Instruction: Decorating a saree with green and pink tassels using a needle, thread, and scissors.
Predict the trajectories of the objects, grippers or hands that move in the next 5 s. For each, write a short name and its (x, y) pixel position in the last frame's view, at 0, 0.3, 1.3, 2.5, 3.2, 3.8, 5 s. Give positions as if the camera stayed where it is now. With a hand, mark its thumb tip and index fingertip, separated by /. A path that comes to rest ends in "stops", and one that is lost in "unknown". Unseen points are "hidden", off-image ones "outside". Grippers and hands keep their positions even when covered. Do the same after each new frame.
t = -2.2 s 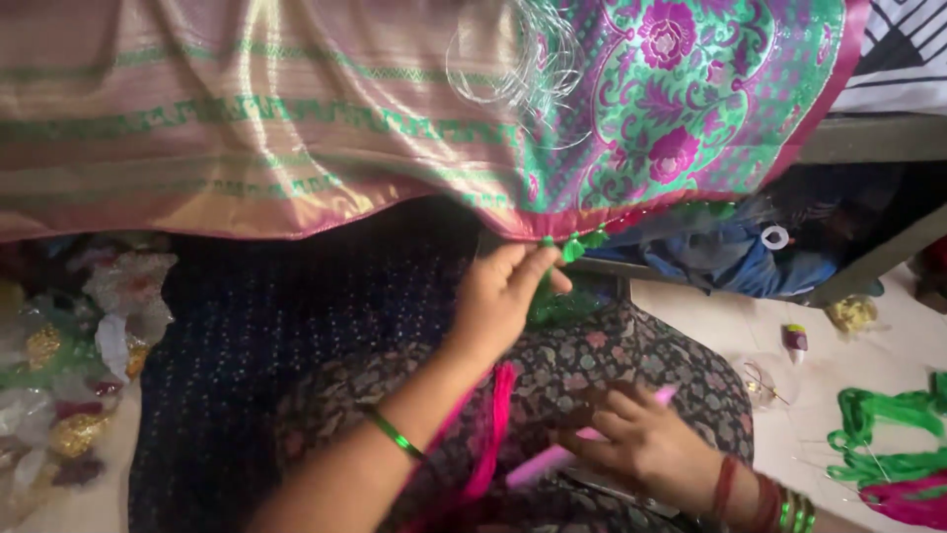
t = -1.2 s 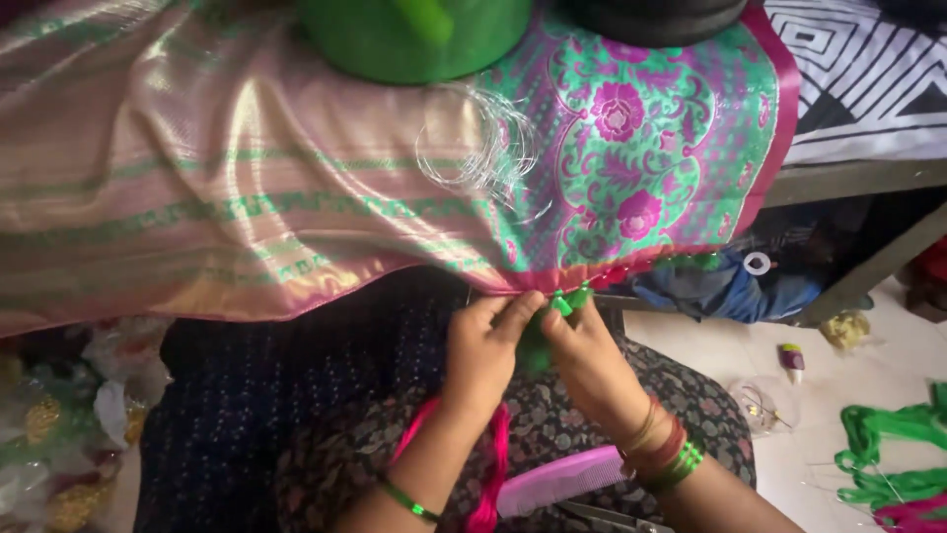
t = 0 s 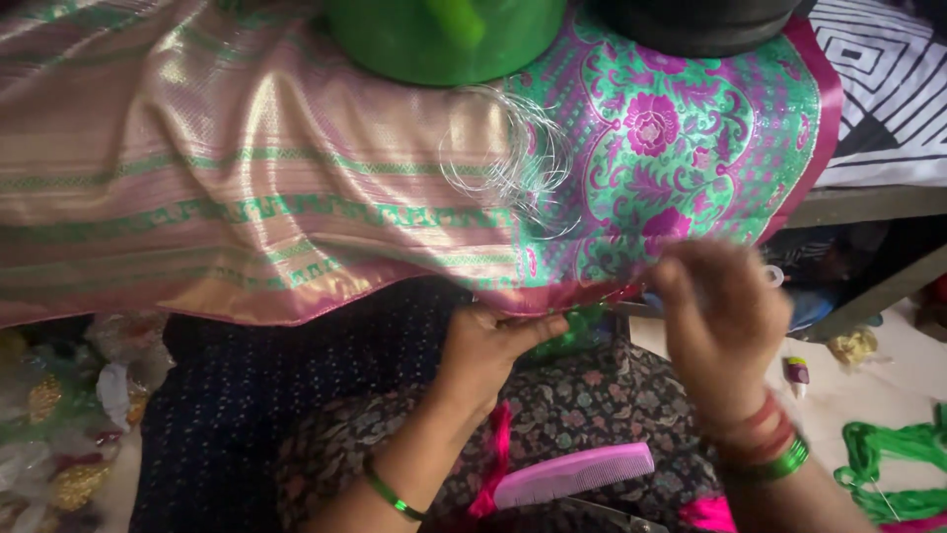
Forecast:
pink and green silk saree: (432, 178) (436, 175) (419, 183) (435, 182) (427, 180) (408, 174) (410, 178)
green thread tassel bunch: (556, 341) (562, 336) (543, 338) (538, 329) (523, 374) (515, 360) (517, 354)
silver thread strand: hidden (560, 149) (794, 416) (571, 362) (552, 324) (512, 313) hidden
left hand: (559, 326)/(558, 301) (560, 317)/(560, 312) (527, 310)/(541, 316) (525, 299)/(541, 307) (549, 339)/(543, 344) (513, 323)/(516, 316) (523, 332)/(518, 330)
right hand: (655, 268)/(666, 256) (581, 155)/(588, 143) (793, 385)/(787, 371) (664, 434)/(656, 417) (583, 319)/(572, 302) (506, 306)/(499, 297) (517, 324)/(490, 315)

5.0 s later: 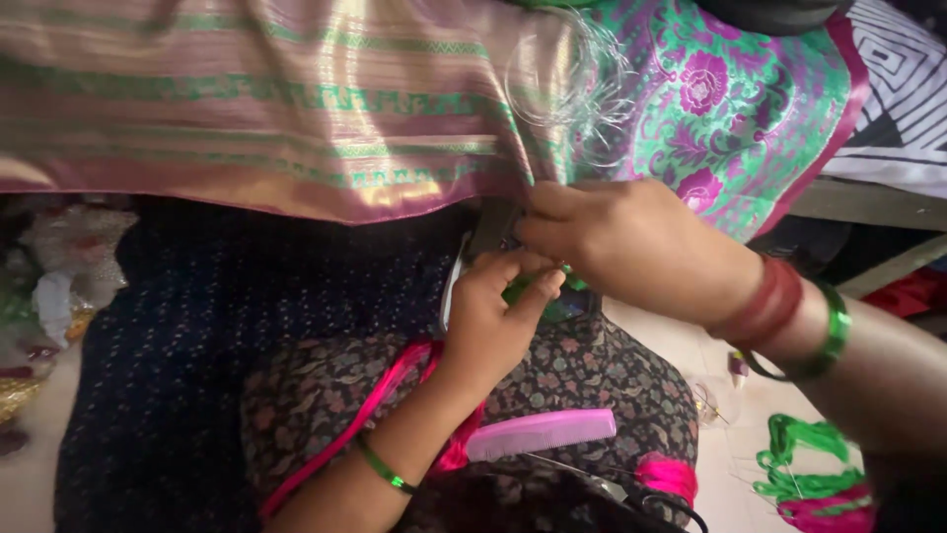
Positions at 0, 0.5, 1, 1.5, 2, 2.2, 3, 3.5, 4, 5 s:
pink and green silk saree: (466, 101) (466, 96) (467, 98) (472, 98) (484, 109) (488, 107) (487, 100) stops
green thread tassel bunch: (545, 296) (543, 308) (531, 295) (533, 277) (550, 286) (559, 289) (567, 287) (562, 293) (568, 303) (571, 281)
left hand: (554, 276)/(548, 274) (559, 278)/(562, 277) (555, 280)/(556, 274) (559, 267)/(560, 260) (578, 279)/(561, 272) (559, 260)/(549, 261) (581, 278)/(572, 274) (578, 287)/(578, 279) (565, 279)/(561, 272) (583, 305)/(580, 288)
right hand: (563, 260)/(539, 246) (580, 274)/(573, 259) (595, 283)/(571, 270) (582, 237)/(567, 221) (591, 261)/(582, 262) (588, 258)/(580, 259) (584, 259)/(592, 254) (627, 275)/(609, 257) (593, 289)/(579, 256) (588, 284)/(590, 275)

